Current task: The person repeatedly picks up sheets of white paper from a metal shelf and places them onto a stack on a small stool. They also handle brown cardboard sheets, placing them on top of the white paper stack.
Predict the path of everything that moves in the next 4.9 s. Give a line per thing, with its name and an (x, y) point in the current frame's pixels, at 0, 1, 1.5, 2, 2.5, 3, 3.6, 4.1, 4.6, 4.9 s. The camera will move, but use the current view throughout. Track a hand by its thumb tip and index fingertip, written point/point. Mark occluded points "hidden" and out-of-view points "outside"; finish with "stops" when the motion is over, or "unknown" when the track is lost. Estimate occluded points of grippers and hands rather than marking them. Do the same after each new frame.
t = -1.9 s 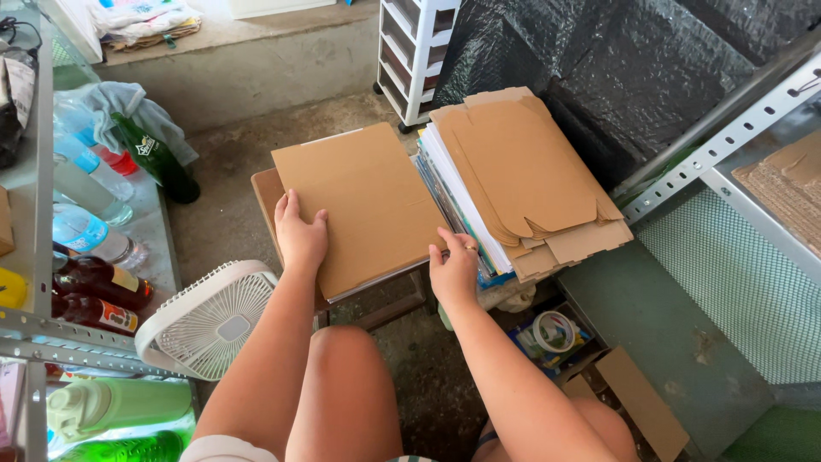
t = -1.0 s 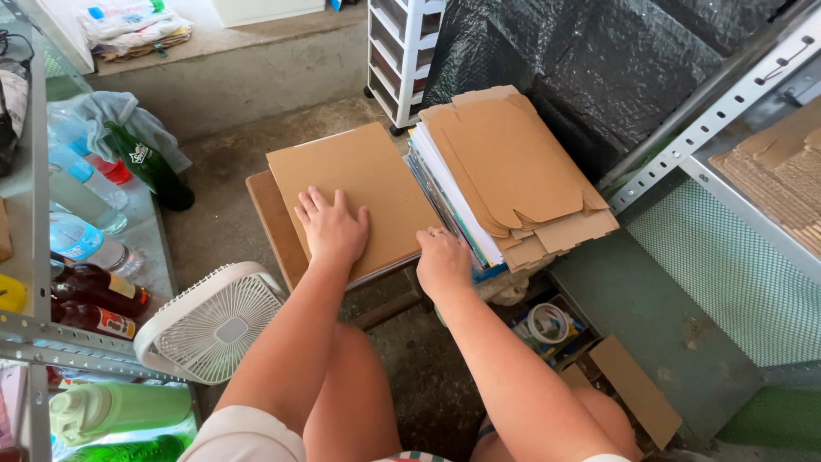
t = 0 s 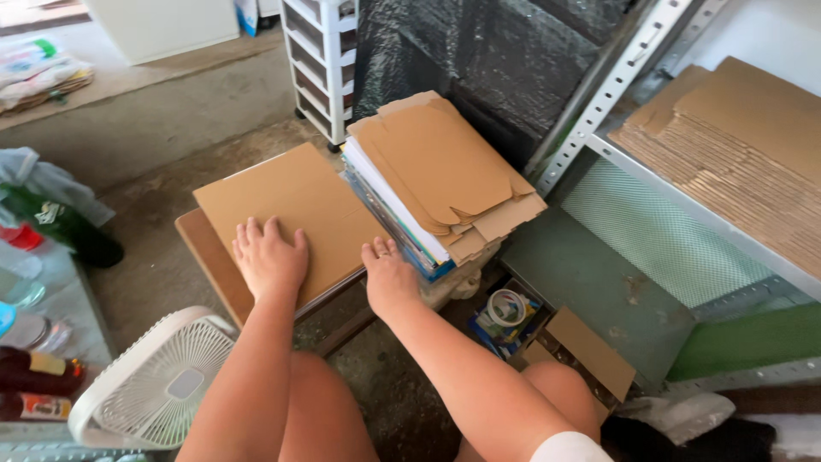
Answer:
brown cardboard sheet: (767, 118) (767, 118) (767, 118) (767, 118) (785, 135) (787, 136) (783, 151) (723, 187) (609, 185) (433, 167)
left hand: (300, 235)/(274, 221) (300, 234)/(274, 223) (301, 232)/(278, 226) (505, 163)/(490, 157) (675, 123)/(652, 111) (664, 116)/(650, 106) (675, 110)/(617, 100) (611, 135)/(552, 108) (488, 128)/(453, 104) (313, 122)/(300, 119)
right hand: (379, 268)/(364, 249) (372, 289)/(369, 254) (512, 225)/(504, 215) outside outside outside outside outside (778, 234)/(776, 205) (566, 207)/(568, 184)

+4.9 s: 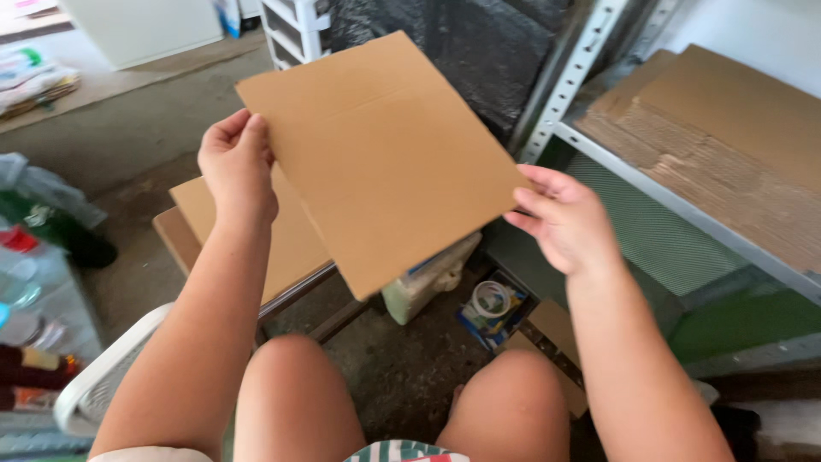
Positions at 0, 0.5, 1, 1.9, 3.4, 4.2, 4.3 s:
brown cardboard sheet: (382, 157) (258, 193) (267, 212) (270, 224) stops
left hand: (260, 116)/(249, 113) (195, 196)/(148, 185) (229, 224)/(167, 210) (236, 231)/(175, 215) (242, 233)/(212, 215) stops
right hand: (518, 192)/(521, 170) (369, 204)/(375, 185) (363, 230)/(368, 213) (363, 242)/(365, 225) (362, 254)/(345, 234) (363, 259)/(347, 233) (363, 261)/(347, 234)

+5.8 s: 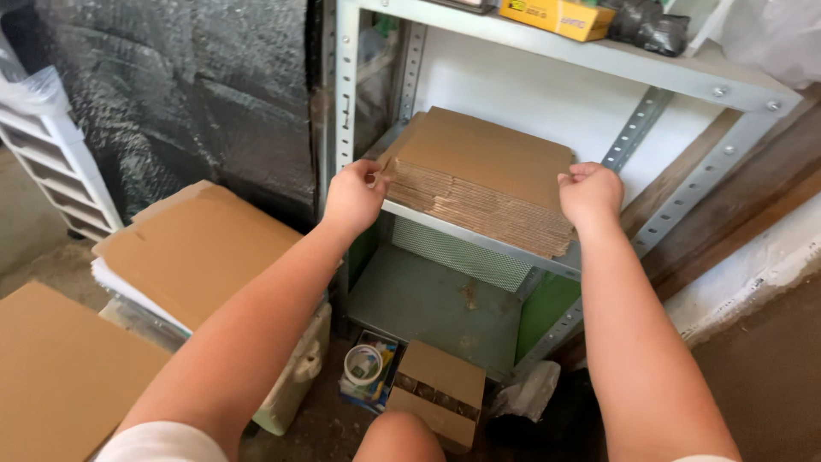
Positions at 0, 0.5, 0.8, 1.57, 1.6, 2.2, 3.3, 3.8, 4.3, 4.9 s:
brown cardboard sheet: (485, 157) (484, 158) (486, 159) (479, 175) (480, 175) (410, 246) outside (44, 375) (52, 384) (57, 384)
left hand: (385, 182)/(377, 170) (420, 162)/(394, 154) (422, 164)/(398, 150) (395, 161)/(367, 155) (392, 164)/(365, 157) (275, 221)/(249, 197) outside outside outside outside
right hand: (559, 180)/(568, 174) (555, 182)/(568, 188) (560, 178)/(582, 188) (566, 206)/(597, 191) (567, 205)/(598, 191) (530, 231)/(525, 215) (159, 341)/(166, 316) (152, 358)/(159, 330) (154, 373)/(161, 344) (148, 377)/(157, 346)

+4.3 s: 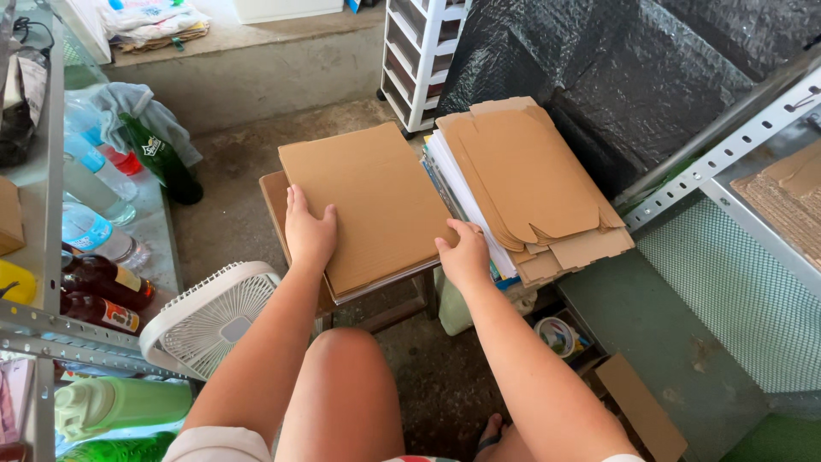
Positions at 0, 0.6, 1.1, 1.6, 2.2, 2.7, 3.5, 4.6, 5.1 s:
left hand: (331, 210)/(294, 187) (331, 215)/(294, 193) (330, 215)/(299, 192) (333, 217)/(301, 194) (335, 218)/(303, 197) (481, 163)/(470, 131) (820, 183)/(773, 159) outside/(807, 159) (793, 167)/(731, 145)
right hand: (437, 241)/(449, 222) (436, 242)/(448, 223) (436, 243)/(448, 224) (438, 245)/(446, 231) (440, 245)/(445, 234) (646, 236)/(652, 226) outside outside outside

